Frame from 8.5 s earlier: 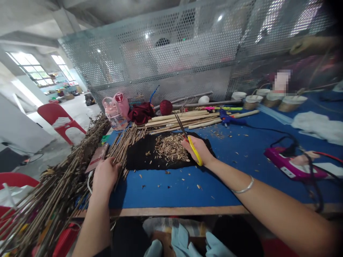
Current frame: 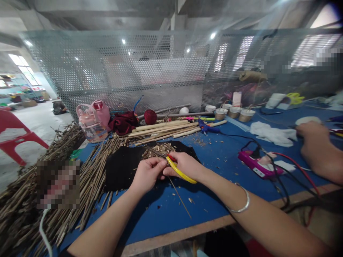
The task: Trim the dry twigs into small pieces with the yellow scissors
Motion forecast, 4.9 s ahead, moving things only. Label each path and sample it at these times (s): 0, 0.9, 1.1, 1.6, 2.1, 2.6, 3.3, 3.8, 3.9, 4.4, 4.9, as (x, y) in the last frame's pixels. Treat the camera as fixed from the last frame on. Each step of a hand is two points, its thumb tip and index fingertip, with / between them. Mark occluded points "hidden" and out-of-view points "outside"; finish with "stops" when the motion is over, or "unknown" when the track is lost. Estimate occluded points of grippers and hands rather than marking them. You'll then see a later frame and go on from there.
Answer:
thin dry twig: (175, 188) (174, 183) (174, 183) (173, 182) (169, 181) (170, 180) (168, 180) (167, 177) stops
left hand: (168, 161)/(169, 167) (167, 159)/(167, 166) (166, 159)/(167, 167) (165, 159)/(165, 166) (164, 157)/(163, 164) (164, 159)/(164, 166) (162, 158)/(161, 166) (165, 160)/(165, 168) (165, 160)/(164, 167) (164, 159)/(164, 166) (164, 160)/(162, 164)

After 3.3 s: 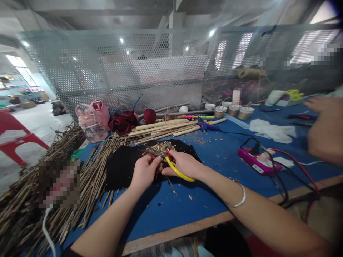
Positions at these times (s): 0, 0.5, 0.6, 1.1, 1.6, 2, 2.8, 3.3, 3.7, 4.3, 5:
thin dry twig: (168, 178) (167, 175) (167, 174) (167, 174) (167, 175) (167, 172) (166, 170) (163, 166) (163, 165) stops

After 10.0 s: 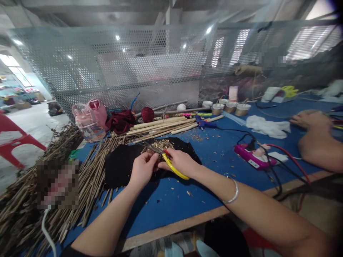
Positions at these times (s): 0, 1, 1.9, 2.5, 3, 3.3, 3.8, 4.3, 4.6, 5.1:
left hand: (160, 154)/(159, 159) (159, 154)/(159, 161) (158, 153)/(157, 159) (157, 152)/(157, 157) (154, 152)/(155, 156) (156, 151)/(157, 155) (154, 150)/(155, 154) (154, 150)/(155, 155) (153, 150)/(154, 156) (155, 154)/(153, 159)

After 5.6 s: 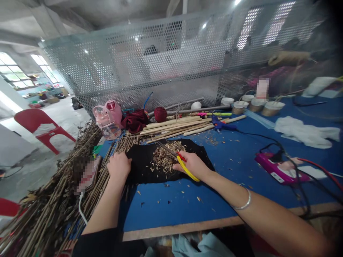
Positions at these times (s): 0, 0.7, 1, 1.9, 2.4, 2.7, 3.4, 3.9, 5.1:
yellow-handled scissors: (178, 158) (177, 160) (177, 159) (176, 159) (177, 159) (177, 159) (178, 157) (189, 146) (194, 143)
thin dry twig: hidden hidden hidden hidden hidden hidden (142, 147) (176, 160) (178, 147)
left hand: (132, 156)/(128, 154) (144, 147)/(143, 147) (142, 143)/(137, 144) (132, 138)/(132, 143) (133, 146)/(136, 143) (136, 145)/(135, 147) (144, 142)/(142, 143) (169, 160)/(171, 159) (157, 170)/(153, 168)
right hand: (172, 167)/(182, 164) (171, 170)/(182, 165) (171, 170)/(182, 165) (171, 169)/(181, 165) (171, 169)/(182, 165) (171, 170)/(182, 165) (172, 165)/(182, 163) (179, 152)/(182, 156) (182, 153)/(186, 152)

